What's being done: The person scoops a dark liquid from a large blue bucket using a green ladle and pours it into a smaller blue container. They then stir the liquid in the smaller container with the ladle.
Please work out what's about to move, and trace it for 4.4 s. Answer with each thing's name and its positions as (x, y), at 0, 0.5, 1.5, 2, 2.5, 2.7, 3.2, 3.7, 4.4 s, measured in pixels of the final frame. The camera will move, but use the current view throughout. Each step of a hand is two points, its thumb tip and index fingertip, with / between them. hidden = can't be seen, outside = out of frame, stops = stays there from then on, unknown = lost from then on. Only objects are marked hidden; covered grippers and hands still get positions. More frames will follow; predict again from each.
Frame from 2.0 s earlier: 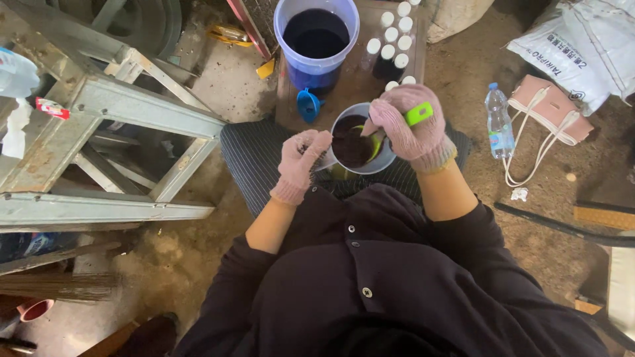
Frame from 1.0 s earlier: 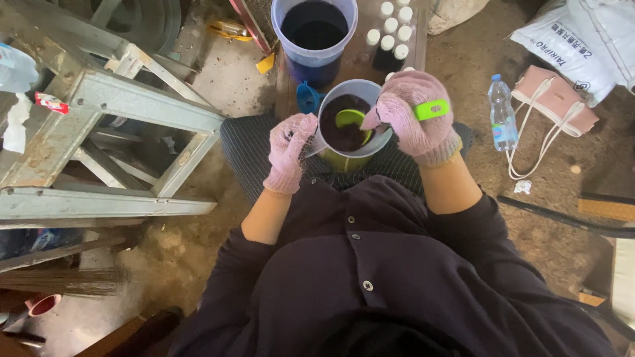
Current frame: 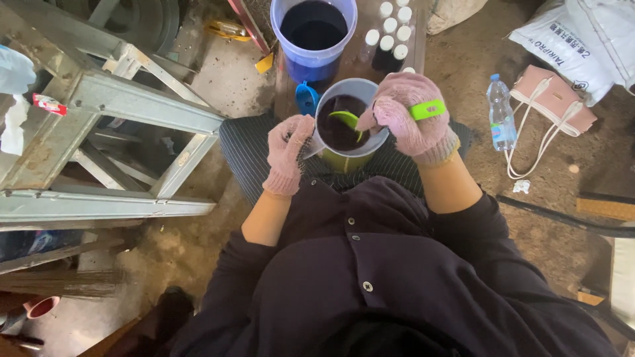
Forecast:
green plastic ladle: (382, 118) (376, 115) (399, 101) (408, 95) (447, 90) (453, 94) (458, 100) (453, 108) (396, 103)
left hand: (311, 118)/(313, 138) (319, 123)/(321, 135) (315, 128)/(312, 150) (311, 125)/(310, 148) (309, 117)/(316, 144) (310, 117)/(318, 144) (310, 116)/(318, 150) (312, 116)/(318, 146) (315, 129)/(303, 154)
right hand: (377, 116)/(366, 114) (369, 104)/(369, 103) (432, 64)/(416, 82) (461, 53)/(461, 45) (522, 63)/(470, 69) (558, 93)/(495, 85) (535, 131)/(494, 123) (476, 102)/(485, 112) (425, 61)/(389, 80)

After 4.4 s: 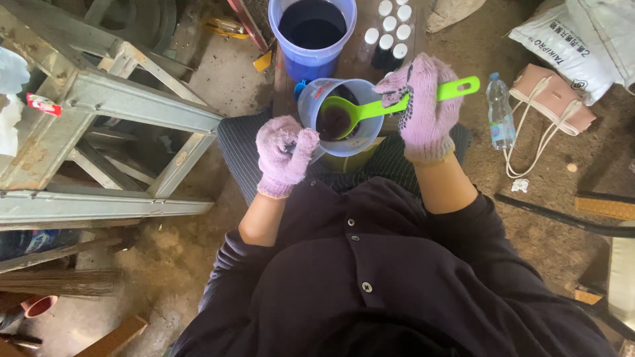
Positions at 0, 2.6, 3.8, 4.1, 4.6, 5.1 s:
small translucent blue measuring jug: (340, 118) (348, 114) (351, 119) (352, 122) stops
green plastic ladle: (395, 103) (409, 106) (380, 113) (382, 121) (385, 117) (378, 116)
left hand: (313, 129)/(301, 154) (306, 114)/(315, 142) (310, 124)/(317, 144) (312, 127)/(319, 135) (311, 126)/(313, 143) (314, 125)/(304, 151)
right hand: (425, 61)/(388, 80) (453, 69)/(404, 91) (371, 103)/(369, 114) (371, 107)/(362, 122) (383, 97)/(367, 110) (374, 99)/(368, 103)

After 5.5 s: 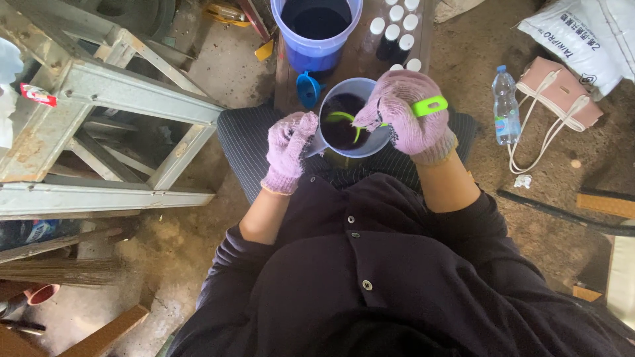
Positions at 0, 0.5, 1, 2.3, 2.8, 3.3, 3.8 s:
small translucent blue measuring jug: (355, 118) (359, 121) (367, 125) (355, 93) stops
green plastic ladle: (382, 117) (393, 93) (396, 95) (381, 55) (367, 27) stops
left hand: (313, 117)/(308, 144) (325, 116)/(310, 140) (341, 114)/(321, 126) (341, 92)/(330, 98) (340, 102)/(328, 96) (345, 91)/(329, 99) (346, 94)/(329, 101)
right hand: (381, 96)/(370, 125) (376, 89)/(376, 81) (376, 122)/(379, 107) (371, 88)/(374, 83) (370, 75)/(374, 72) (390, 17)/(392, 19) (368, 28)/(385, 27)

